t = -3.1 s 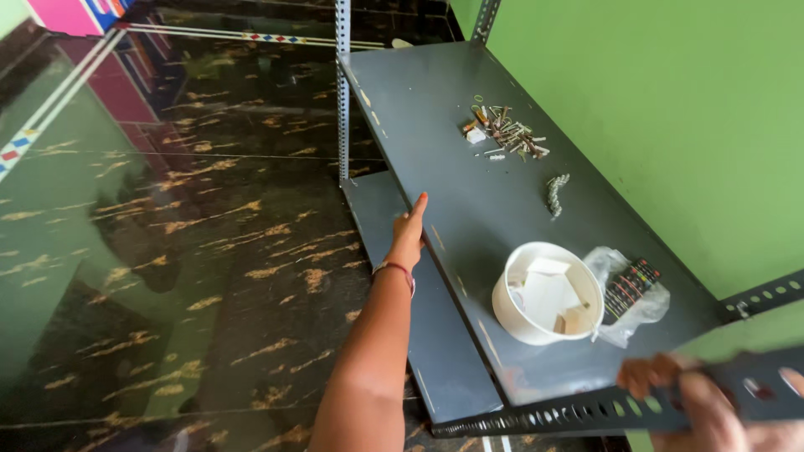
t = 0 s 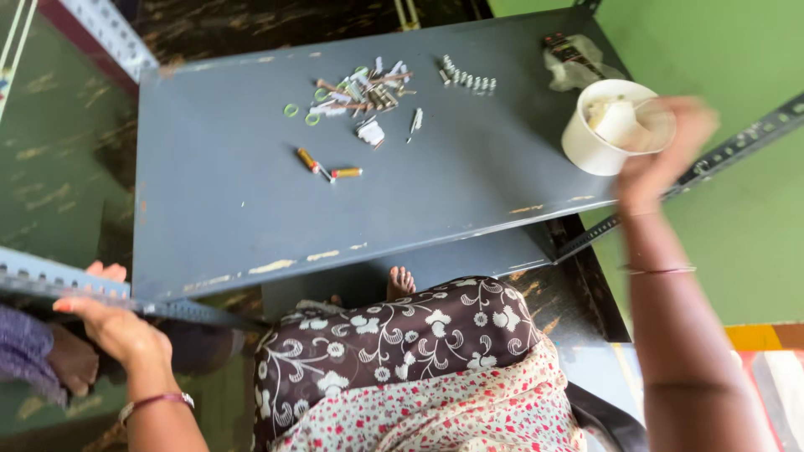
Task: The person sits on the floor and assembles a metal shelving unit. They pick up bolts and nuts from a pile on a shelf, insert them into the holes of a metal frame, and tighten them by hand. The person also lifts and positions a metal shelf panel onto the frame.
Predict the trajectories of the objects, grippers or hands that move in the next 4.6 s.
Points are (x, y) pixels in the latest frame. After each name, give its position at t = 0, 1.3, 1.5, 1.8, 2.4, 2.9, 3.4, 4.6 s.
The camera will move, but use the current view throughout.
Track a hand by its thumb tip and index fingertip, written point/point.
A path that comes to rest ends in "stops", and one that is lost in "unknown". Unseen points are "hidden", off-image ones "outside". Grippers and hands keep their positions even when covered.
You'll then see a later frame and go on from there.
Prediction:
grey metal shelving unit: (383, 157) (379, 131) (383, 125) (383, 138) stops
short silver bolt: hidden (501, 77) (509, 76) (465, 121) (329, 257) (341, 255) stops
small silver nut: hidden (499, 79) (507, 78) (464, 122) (331, 256) (342, 254) stops
left hand: (54, 311)/(97, 264) (94, 300)/(120, 267) (98, 300)/(123, 266) (106, 300)/(133, 260) (316, 264)/(304, 246) (323, 257)/(323, 244) (330, 254)/(329, 242) (334, 259)/(328, 246)
right hand: (639, 129)/(655, 117) (498, 84)/(504, 61) (509, 81)/(511, 70) (525, 85)/(523, 74) (341, 252)/(336, 245) (352, 252)/(344, 247) (346, 253)/(340, 246) (352, 254)/(343, 254)

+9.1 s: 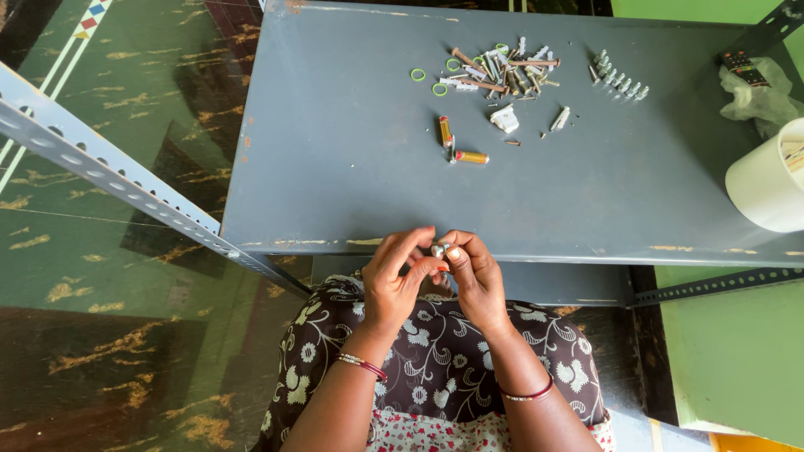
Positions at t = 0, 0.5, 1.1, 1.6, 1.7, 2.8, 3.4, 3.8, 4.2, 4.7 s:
right hand: (453, 247)/(440, 243) (452, 246)/(440, 241) (463, 246)/(453, 239) (459, 247)/(450, 236) (459, 248)/(449, 236) (455, 252)/(453, 233) (467, 257)/(469, 242) (470, 250)/(453, 238) (466, 256)/(456, 239) (462, 256)/(458, 242)

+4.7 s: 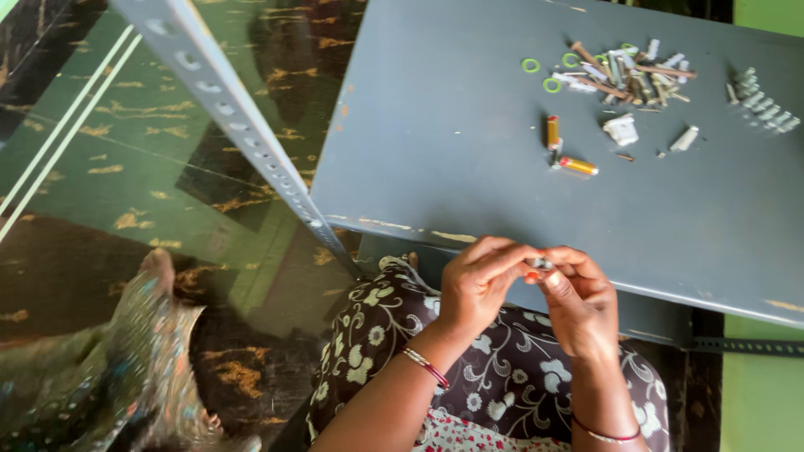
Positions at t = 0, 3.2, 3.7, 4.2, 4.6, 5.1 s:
short silver bolt: (538, 264) hidden (518, 239) (522, 244) (537, 242) (535, 247)
small silver nut: (544, 265) hidden (522, 241) (527, 246) (542, 243) (542, 251)
right hand: (551, 273)/(549, 256) (505, 224)/(511, 204) (550, 261)/(561, 232) (546, 262)/(551, 224) (547, 258)/(558, 216) (540, 258)/(558, 228)

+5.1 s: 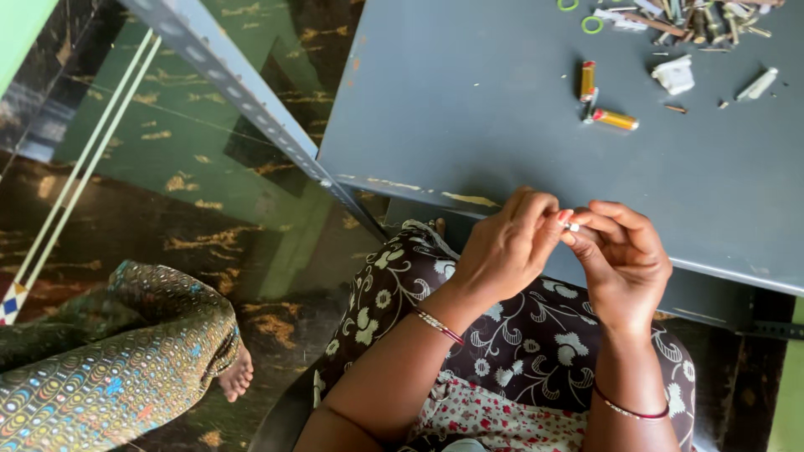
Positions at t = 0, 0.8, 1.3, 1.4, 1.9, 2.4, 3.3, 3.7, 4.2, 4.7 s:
short silver bolt: (567, 223) (573, 218) (538, 200) (502, 185) (305, 184) (324, 181) (344, 172) (339, 175) stops
small silver nut: (574, 227) (587, 223) (590, 227) (588, 227) (568, 224) (568, 223) (377, 165) hidden hidden hidden
left hand: (565, 215)/(549, 213) (562, 216)/(565, 192) (531, 198)/(538, 184) (485, 186)/(503, 169) (307, 193)/(298, 184) (322, 191)/(315, 182) (340, 181)/(334, 177) (338, 182)/(332, 181) stops
right hand: (573, 235)/(596, 203) (582, 234)/(614, 202) (589, 236)/(622, 203) (588, 236)/(617, 204) (569, 231)/(588, 205) (567, 231)/(581, 208) (383, 161)/(379, 134) (350, 164)/(332, 142) (362, 163)/(338, 143) (351, 165)/(332, 129)

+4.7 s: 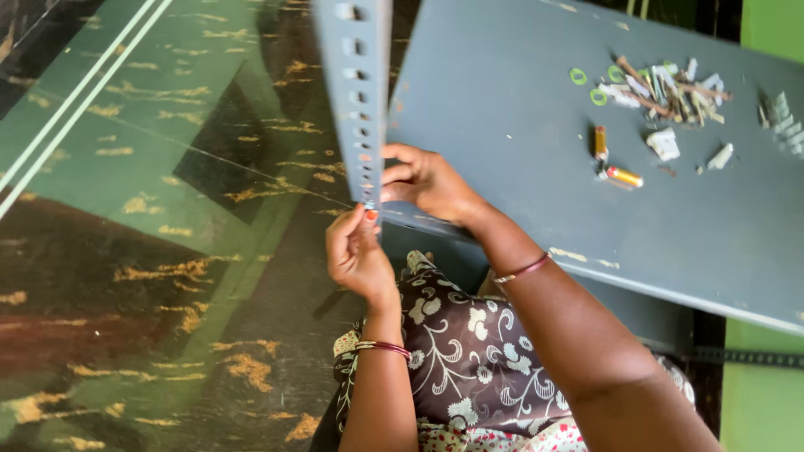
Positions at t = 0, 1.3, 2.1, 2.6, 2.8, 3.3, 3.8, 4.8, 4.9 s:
right hand: (381, 192)/(363, 156) (374, 194)/(358, 171) (378, 199)/(355, 171) (374, 192)/(357, 171) (376, 195)/(359, 168) (379, 200)/(360, 156) (376, 197)/(357, 153) (375, 200)/(357, 171) (376, 203)/(358, 172)

